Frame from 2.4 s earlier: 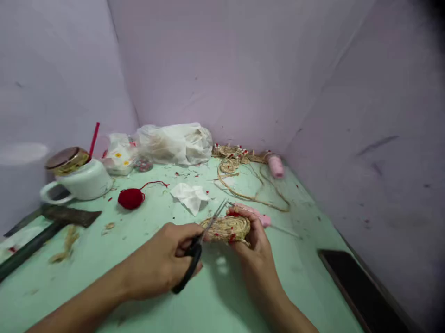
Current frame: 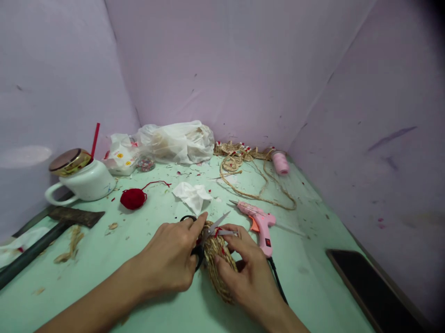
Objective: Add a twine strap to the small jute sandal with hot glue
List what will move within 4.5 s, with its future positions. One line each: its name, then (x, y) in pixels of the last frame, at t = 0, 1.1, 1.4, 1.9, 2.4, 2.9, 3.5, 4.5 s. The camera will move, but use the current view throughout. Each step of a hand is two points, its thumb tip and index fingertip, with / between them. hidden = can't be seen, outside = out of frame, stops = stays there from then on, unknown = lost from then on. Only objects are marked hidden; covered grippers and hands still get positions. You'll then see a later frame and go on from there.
black-handled scissors: (206, 236) (184, 203) (191, 213) (199, 221) (190, 213) (192, 216) (194, 224) (207, 236)
small coiled jute sandal: (220, 264) (221, 256) (215, 255) (220, 262) (211, 250) (214, 252) (210, 275) (225, 241)
left hand: (189, 254)/(208, 215) (191, 225)/(193, 204) (198, 231)/(198, 214) (205, 244)/(208, 220) (198, 232)/(199, 211) (200, 235)/(202, 213) (196, 247)/(207, 221) (198, 253)/(208, 222)
right hand: (219, 255)/(211, 253) (221, 249)/(216, 229) (215, 252)/(213, 229) (233, 227)/(234, 237) (298, 224)/(294, 244) (229, 240)/(226, 243) (222, 244)/(219, 229) (231, 228)/(228, 222)

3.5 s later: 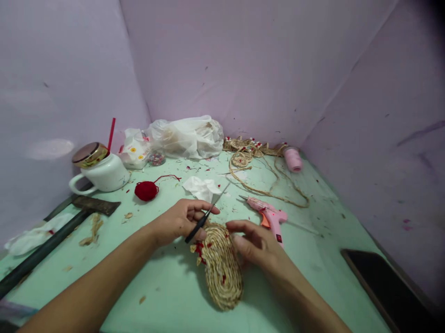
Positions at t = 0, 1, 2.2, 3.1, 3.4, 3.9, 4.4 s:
black-handled scissors: (205, 216) (217, 228) (217, 231) stops
small coiled jute sandal: (221, 265) (236, 234) (234, 239) (231, 242) (234, 241) (233, 242) (231, 244)
left hand: (208, 237)/(217, 214) (209, 244)/(218, 215) (206, 252)/(217, 227) (206, 253)/(217, 231) (204, 253)/(213, 242) (201, 252)/(213, 247) (205, 253)/(220, 234)
right hand: (234, 236)/(229, 222) (242, 221)/(239, 215) (234, 235)/(228, 224) (232, 238)/(228, 232) (235, 236)/(231, 231) (234, 237)/(232, 234) (229, 239)/(227, 238)

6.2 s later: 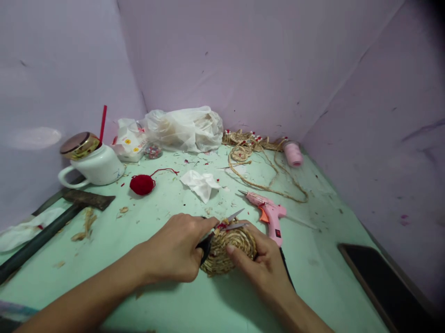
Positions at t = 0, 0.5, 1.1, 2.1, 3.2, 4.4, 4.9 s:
black-handled scissors: (211, 234) (211, 235) (213, 227) (214, 227) (212, 223) (212, 225) (214, 227)
small coiled jute sandal: (227, 249) (227, 249) (230, 250) (235, 235) (233, 232) (230, 239) (230, 241)
left hand: (194, 251)/(213, 244) (195, 250)/(213, 248) (201, 243)/(217, 240) (203, 244)/(217, 214) (201, 237)/(217, 209) (198, 239)/(217, 212) (198, 245)/(220, 219)
right hand: (229, 244)/(227, 244) (230, 246)/(229, 245) (234, 245)/(231, 236) (233, 232)/(231, 225) (234, 231)/(239, 224) (229, 236)/(233, 225) (228, 241)/(228, 242)

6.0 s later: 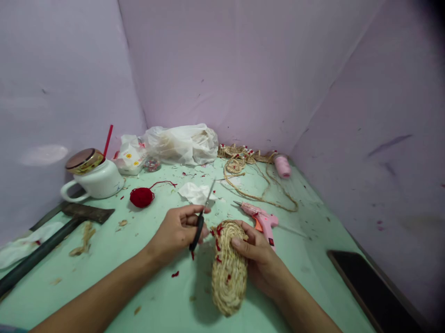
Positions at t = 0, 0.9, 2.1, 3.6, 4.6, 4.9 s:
black-handled scissors: (201, 218) (190, 211) (209, 251) (208, 238) (199, 210) (200, 214)
small coiled jute sandal: (229, 265) (224, 219) (228, 241) (220, 245) (218, 244) (221, 248)
left hand: (214, 235)/(213, 215) (198, 217)/(199, 210) (225, 250)/(219, 251) (213, 253)/(218, 234) (202, 225)/(199, 208) (205, 225)/(199, 213)
right hand: (231, 241)/(229, 229) (240, 227)/(244, 246) (228, 235)/(235, 248) (223, 241)/(232, 252) (222, 239)/(229, 239) (228, 244)/(234, 210)

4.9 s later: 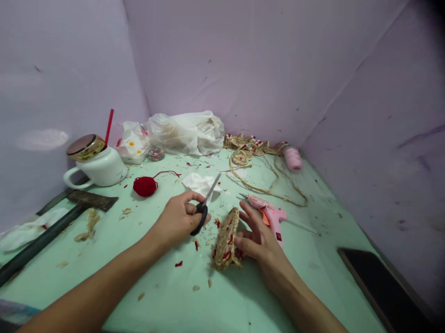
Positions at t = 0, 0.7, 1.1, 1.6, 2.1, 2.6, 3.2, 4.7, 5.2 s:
black-handled scissors: (204, 205) (206, 206) (202, 202) (207, 231) (213, 243) (209, 238) hidden hidden (209, 240)
small coiled jute sandal: (227, 240) (217, 274) (211, 271) (250, 221) (237, 230) (237, 228) (235, 231) stops
left hand: (210, 217)/(204, 204) (218, 216)/(212, 207) (214, 211)/(207, 202) (184, 246)/(213, 220) (194, 260)/(219, 230) (192, 256)/(212, 233) unknown
right hand: (234, 237)/(241, 202) (228, 267)/(225, 253) (230, 264)/(205, 255) (270, 227)/(248, 213) (259, 233)/(238, 226) (261, 230)/(239, 223) (259, 236)/(237, 227) (257, 236)/(240, 224) (255, 236)/(244, 238)

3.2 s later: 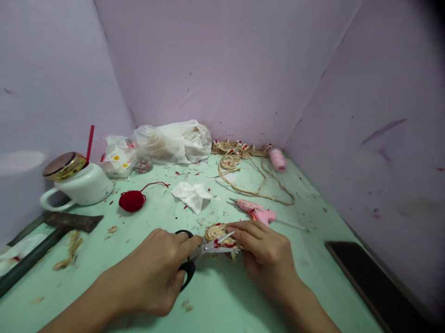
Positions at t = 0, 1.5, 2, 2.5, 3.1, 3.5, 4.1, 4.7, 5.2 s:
right hand: (247, 241)/(226, 235) (246, 241)/(228, 231) (244, 242)/(233, 245) (244, 247)/(232, 245) (244, 242)/(243, 247) (245, 237)/(243, 247) (239, 239)/(242, 251) (239, 240)/(239, 253) (241, 237)/(242, 248)

